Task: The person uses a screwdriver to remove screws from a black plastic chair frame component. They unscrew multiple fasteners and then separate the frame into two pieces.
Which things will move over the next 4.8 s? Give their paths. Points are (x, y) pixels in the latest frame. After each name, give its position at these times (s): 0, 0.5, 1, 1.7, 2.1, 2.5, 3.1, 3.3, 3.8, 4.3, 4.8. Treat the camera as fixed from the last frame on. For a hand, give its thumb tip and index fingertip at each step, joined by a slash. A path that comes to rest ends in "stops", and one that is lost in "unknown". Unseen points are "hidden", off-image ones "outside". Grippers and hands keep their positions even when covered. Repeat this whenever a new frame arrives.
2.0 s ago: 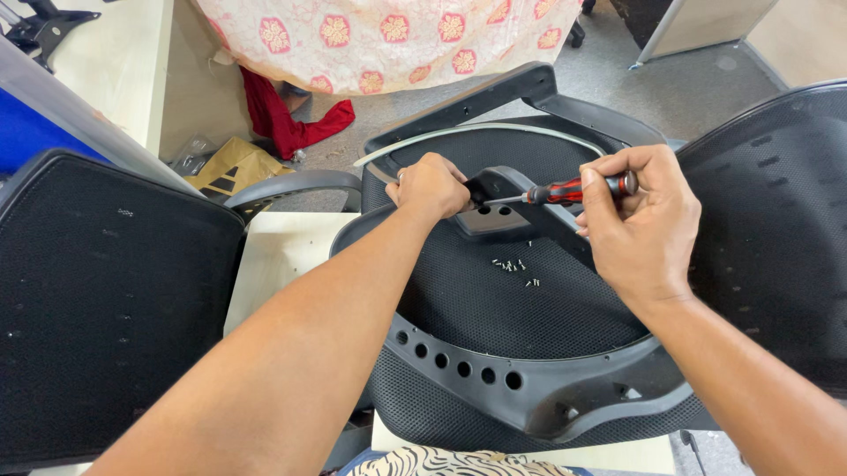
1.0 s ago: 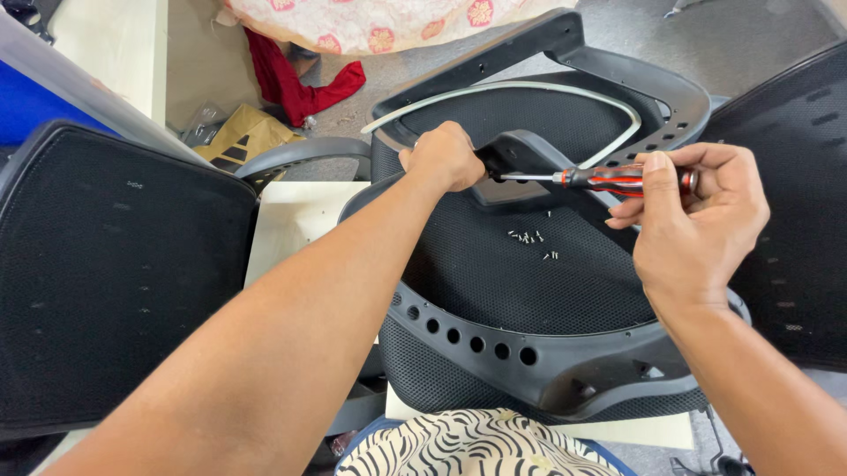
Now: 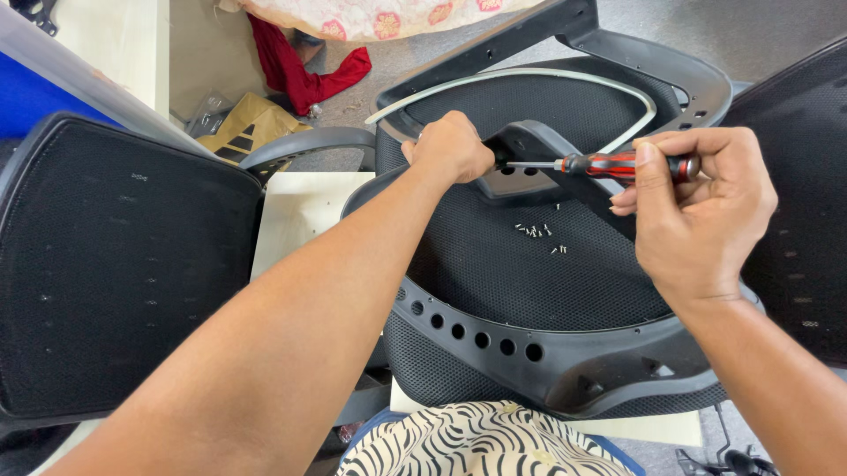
red and black screwdriver: (596, 165) (592, 147) (593, 137) (591, 139) (584, 147) (603, 155) (608, 168) (611, 170) (622, 169) (622, 182) (674, 190)
black plastic armrest frame: (585, 196) (589, 193) (590, 189) (583, 190) (586, 191) (589, 192) (586, 195) (591, 193) (595, 188) (594, 194) (608, 204)
left hand: (480, 163)/(470, 149) (479, 160)/(466, 149) (482, 165)/(474, 150) (478, 163)/(468, 149) (481, 166)/(471, 151) (484, 167)/(473, 151) (479, 167)/(470, 154) (481, 163)/(472, 147) (490, 176)/(491, 150) (500, 164)/(497, 156) (496, 167)/(498, 156)
right hand: (646, 142)/(670, 146) (623, 100)/(642, 102) (611, 114)/(623, 88) (582, 119)/(604, 97) (600, 128)/(611, 114) (603, 153)/(623, 109) (607, 167)/(621, 135) (627, 143)/(634, 137) (652, 133)/(659, 137) (656, 150)/(657, 155) (711, 159)/(713, 161)

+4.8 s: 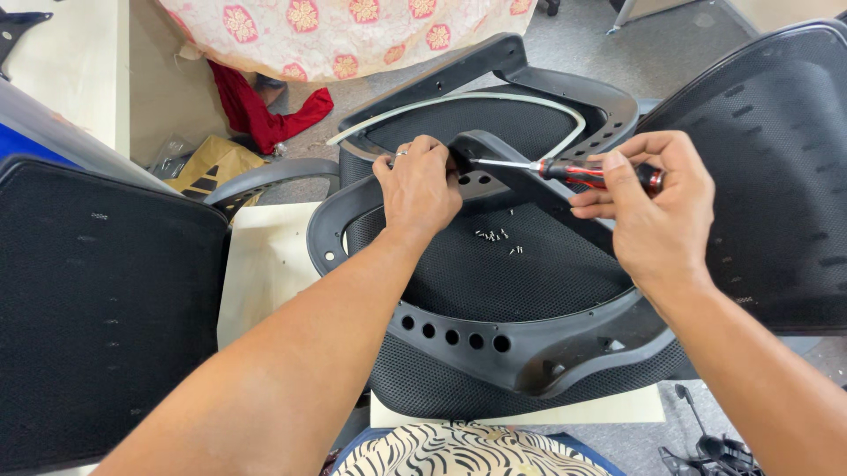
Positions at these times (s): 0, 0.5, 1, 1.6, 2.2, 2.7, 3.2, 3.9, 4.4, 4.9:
red and black screwdriver: (566, 171) (595, 214) (601, 237) (541, 246) (488, 272) stops
black plastic armrest frame: (548, 201) (548, 192) (548, 192) (542, 186) (544, 180) (548, 180) (560, 165) (632, 123) (613, 104) (605, 218)
curved silver trim strip: hidden hidden hidden hidden hidden hidden (361, 254) (359, 273) (339, 306) (322, 287)
left hand: (449, 177)/(451, 167) (485, 237)/(484, 237) (483, 222)/(479, 213) (353, 220)/(339, 214) (335, 223)/(354, 250) (296, 222)/(354, 234) (319, 209)/(360, 220) (317, 206)/(332, 212) (300, 225)/(310, 219) (299, 158)/(304, 183)
right hand: (614, 152)/(618, 153) (648, 196)/(647, 195) (630, 220)/(629, 220) (578, 233)/(567, 219) (565, 233)/(564, 218) (574, 221)/(603, 224) (570, 206)/(591, 235) (613, 161)/(605, 164) (574, 153)/(587, 151) (573, 249)/(566, 243)

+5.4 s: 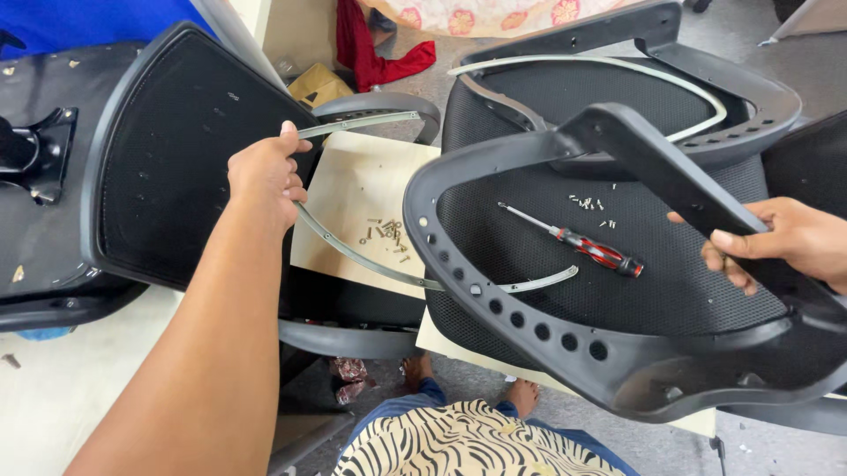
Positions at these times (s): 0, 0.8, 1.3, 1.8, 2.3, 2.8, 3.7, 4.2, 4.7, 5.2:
black plastic armrest frame: (688, 198) (631, 174) (613, 172) (629, 196) stops
curved silver trim strip: (315, 227) (263, 194) (224, 147) (387, 138) (480, 219) (485, 223) (489, 232) (509, 244) (491, 238) (490, 243)
left hand: (291, 121)/(304, 145) (199, 69)/(229, 100) outside/(130, 20) outside/(309, 28) (428, 128)/(452, 148) (474, 164)/(472, 180) (449, 177)/(436, 190) (500, 203)/(481, 238) (591, 201)/(562, 256) (595, 211)/(567, 265)
right hand: (716, 238)/(689, 223) (657, 209)/(669, 186) (645, 210)/(668, 180) (701, 137)/(677, 143) (689, 234)/(692, 214) (686, 273)/(687, 252) (695, 277)/(698, 267) (762, 266)/(756, 281) (841, 262)/(787, 327) (812, 261)/(765, 327)

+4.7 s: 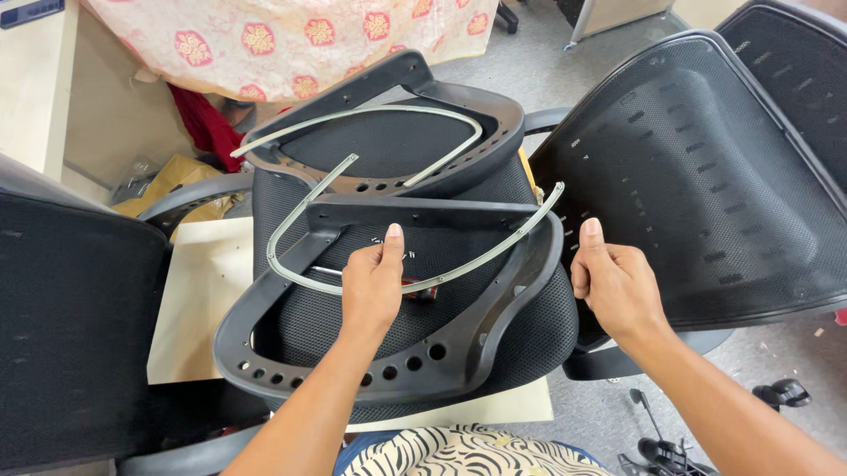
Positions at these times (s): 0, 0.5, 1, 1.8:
curved silver trim strip: (318, 286) (317, 290) (316, 293) (309, 306)
left hand: (395, 226)/(396, 279) (398, 234)/(403, 286) (392, 240)/(398, 291) (436, 275)/(420, 309)
right hand: (591, 221)/(580, 285) (574, 225)/(567, 290) (567, 232)/(563, 295) (569, 258)/(573, 294)

